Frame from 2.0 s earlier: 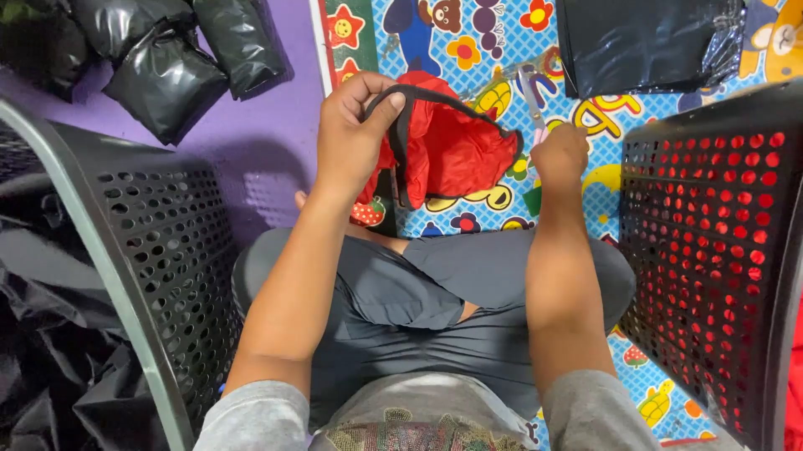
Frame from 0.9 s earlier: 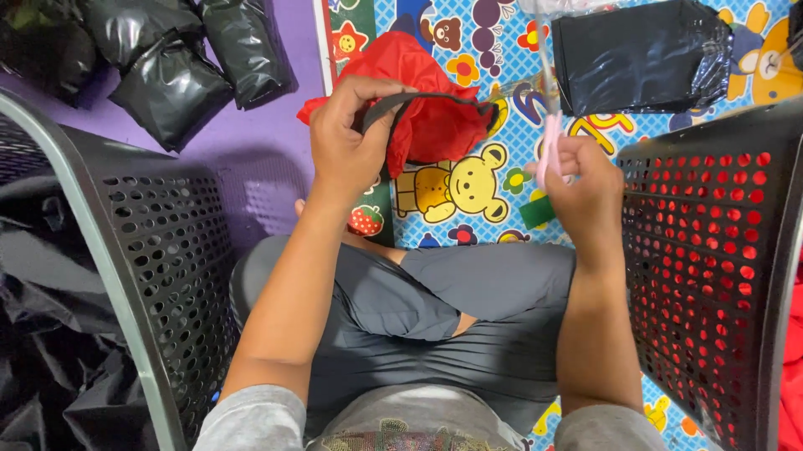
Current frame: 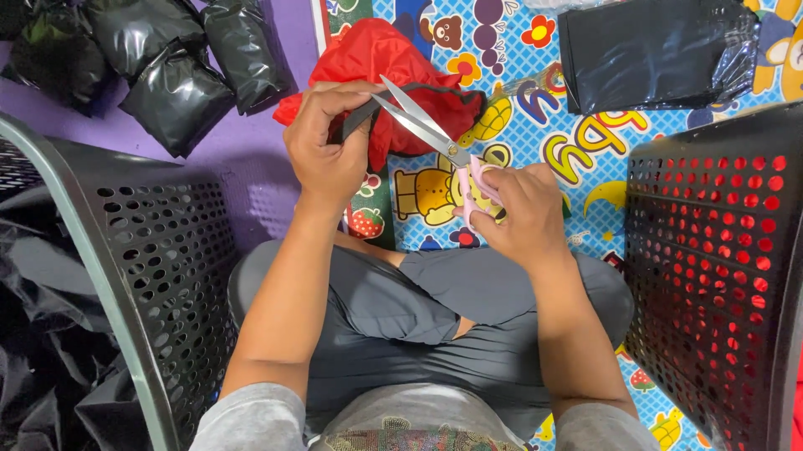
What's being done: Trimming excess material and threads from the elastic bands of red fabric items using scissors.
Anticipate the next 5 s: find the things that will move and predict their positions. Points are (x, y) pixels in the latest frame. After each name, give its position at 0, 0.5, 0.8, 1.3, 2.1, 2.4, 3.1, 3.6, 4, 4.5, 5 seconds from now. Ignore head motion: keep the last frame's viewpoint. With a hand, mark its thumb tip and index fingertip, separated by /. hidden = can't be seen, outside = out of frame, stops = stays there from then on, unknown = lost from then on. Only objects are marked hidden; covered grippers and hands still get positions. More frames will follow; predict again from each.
red fabric cover with black elastic band: (389, 83) (387, 79) (406, 98) (423, 106) (386, 82) (386, 85) (415, 97) (400, 86) (392, 88) (418, 109) (417, 110)
pink-handled scissors: (454, 153) (456, 151) (509, 132) (451, 153) (444, 154) (447, 151) (445, 155) (446, 152) (461, 149) (449, 151) (450, 149)
left hand: (369, 113)/(364, 104) (366, 114)/(363, 104) (367, 105)/(363, 97) (365, 99)/(362, 96) (359, 108)/(353, 94) (363, 104)/(354, 97) (363, 111)/(359, 97) (359, 108)/(351, 94) (361, 106)/(353, 93) (369, 108)/(367, 99) (369, 113)/(374, 104)
right hand: (475, 205)/(487, 177) (478, 200)/(487, 177) (476, 195)/(510, 171) (467, 204)/(482, 175) (466, 202)/(475, 181) (475, 195)/(481, 176) (470, 203)/(478, 178) (474, 200)/(479, 176) (476, 200)/(489, 176) (472, 201)/(481, 174) (475, 196)/(482, 173)

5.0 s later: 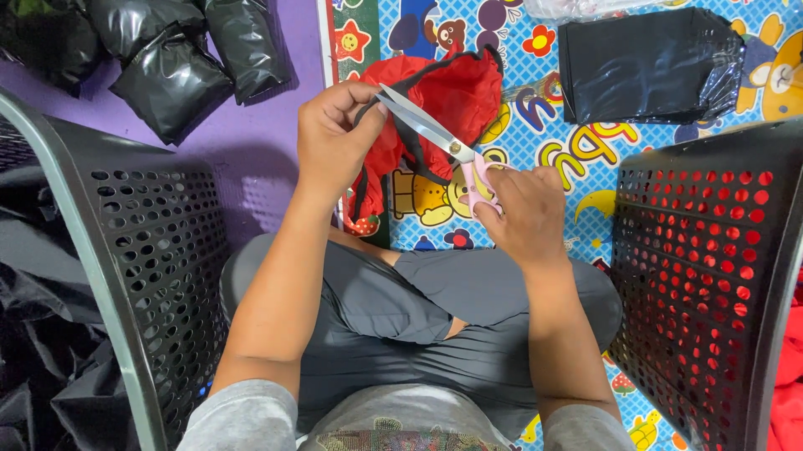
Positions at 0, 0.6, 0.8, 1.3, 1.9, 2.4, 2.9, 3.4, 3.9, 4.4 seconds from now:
red fabric cover with black elastic band: (429, 108) (417, 100) (391, 79) (371, 71) (371, 67) (373, 69) (418, 109) stops
pink-handled scissors: (457, 149) (491, 134) (469, 144) (450, 158) (453, 154) (503, 140) (474, 140) (458, 149) stops
left hand: (381, 109)/(387, 100) (380, 99)/(383, 87) (368, 99)/(357, 87) (363, 95)/(355, 99) (372, 90)/(358, 104) (369, 92)/(358, 102) (370, 90)/(374, 72) (369, 94)/(374, 84) (374, 101)/(377, 91) (374, 102)/(379, 92)
right hand: (479, 196)/(488, 174) (483, 194)/(504, 179) (468, 205)/(489, 178) (472, 208)/(479, 186) (477, 205)/(483, 184) (476, 198)/(512, 181) (469, 202)/(490, 176) (473, 205)/(486, 180) stops

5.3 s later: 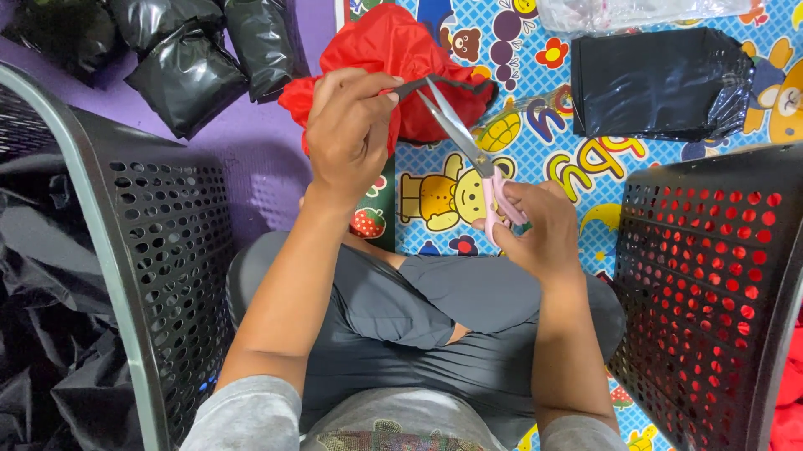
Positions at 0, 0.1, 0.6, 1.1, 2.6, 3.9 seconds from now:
red fabric cover with black elastic band: (395, 75) (395, 78) (402, 75) (399, 72) (403, 93) (432, 143)
pink-handled scissors: (481, 162) (478, 164) (476, 162) (484, 154) (467, 160) (559, 146)
left hand: (393, 100)/(396, 104) (392, 103)/(393, 105) (395, 104)/(397, 111) (396, 102)/(394, 113) (391, 95)/(374, 98) (378, 107)/(391, 104)
right hand: (484, 223)/(501, 193) (488, 224)/(501, 195) (491, 216)/(501, 192) (501, 208)/(508, 187) (492, 204)/(495, 190) (541, 181)/(562, 181)

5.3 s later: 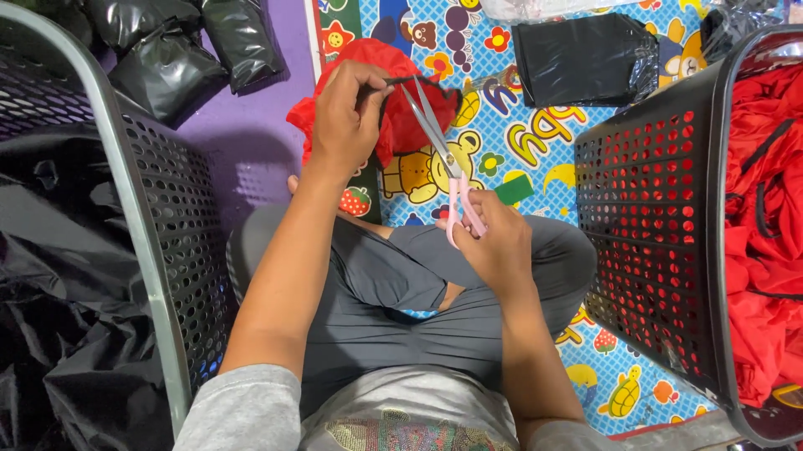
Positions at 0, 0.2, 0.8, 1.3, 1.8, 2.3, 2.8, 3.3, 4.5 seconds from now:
red fabric cover with black elastic band: (391, 100) (390, 101) (395, 110) (397, 112) (401, 121) (410, 131) (410, 117) (409, 125) (412, 149)
pink-handled scissors: (452, 163) (453, 165) (457, 163) (466, 160) (478, 158) (514, 130) (503, 137) (502, 125) (492, 125)
left hand: (382, 93)/(377, 83) (386, 100)/(383, 92) (385, 106)/(387, 106) (386, 111)/(387, 112) (389, 109)/(388, 107) (382, 94)/(384, 86) (385, 93)/(387, 87) (383, 94)/(384, 89) (394, 99)/(393, 95)
right hand: (453, 227)/(468, 197) (458, 229)/(473, 198) (474, 226)/(482, 197) (487, 224)/(494, 195) (491, 223)/(499, 198) (514, 173)/(532, 169) (498, 177)/(519, 165) (497, 147)/(501, 148) outside

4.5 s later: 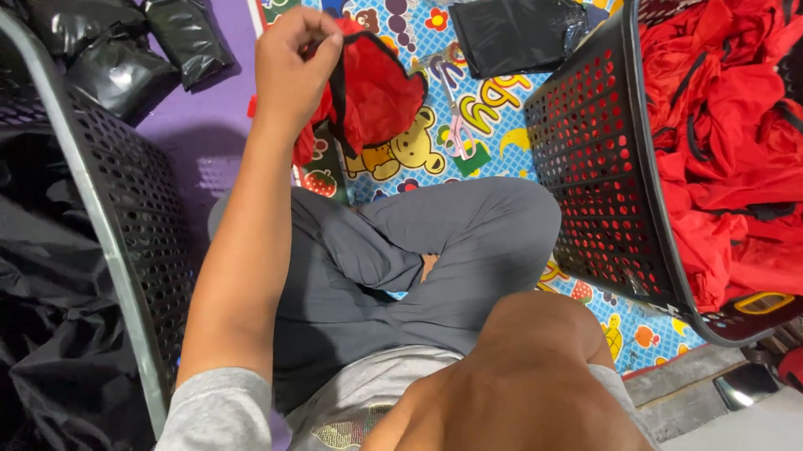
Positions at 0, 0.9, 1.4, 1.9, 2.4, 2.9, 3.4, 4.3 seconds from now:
red fabric cover with black elastic band: (361, 90) (382, 118) (389, 114) (389, 95) (378, 78) (377, 78) (378, 81) (375, 93)
left hand: (336, 41)/(334, 37) (380, 74)/(387, 63) (381, 74)/(390, 73) (387, 89)/(388, 77) (370, 82)/(380, 75) (367, 83)/(379, 78) (374, 86)/(377, 76) (373, 65)/(375, 58)
right hand: (487, 359)/(484, 371) (401, 77)/(410, 74) (404, 77)/(400, 72) (400, 75)/(398, 72) (398, 87)/(399, 85) (395, 93)/(394, 88) (398, 93)/(396, 86) (390, 91)/(390, 84)

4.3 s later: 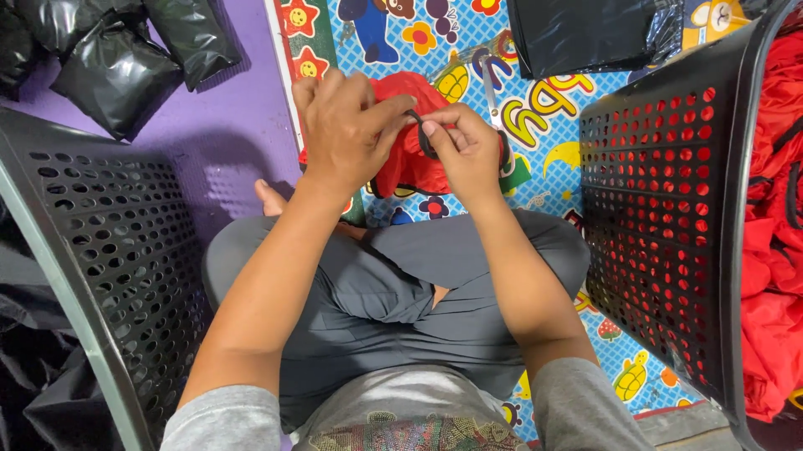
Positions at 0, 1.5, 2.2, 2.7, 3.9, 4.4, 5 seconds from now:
red fabric cover with black elastic band: (406, 138) (388, 110) (393, 115) (391, 110) (394, 110) (391, 112) (396, 151)
pink-handled scissors: (494, 113) (498, 114) (495, 127) (459, 156) (458, 155) (509, 127) (503, 123)
left hand: (406, 106)/(409, 101) (359, 83)/(363, 64) (365, 88)/(370, 76) (371, 96)/(378, 81) (373, 105)/(384, 92) (376, 99)/(379, 82) (366, 98)/(370, 92)
right hand: (426, 129)/(427, 122) (494, 141)/(503, 152) (482, 188)/(504, 158) (478, 211)/(487, 180) (488, 206)/(489, 181) (508, 184)/(517, 168) (491, 180)/(509, 162)

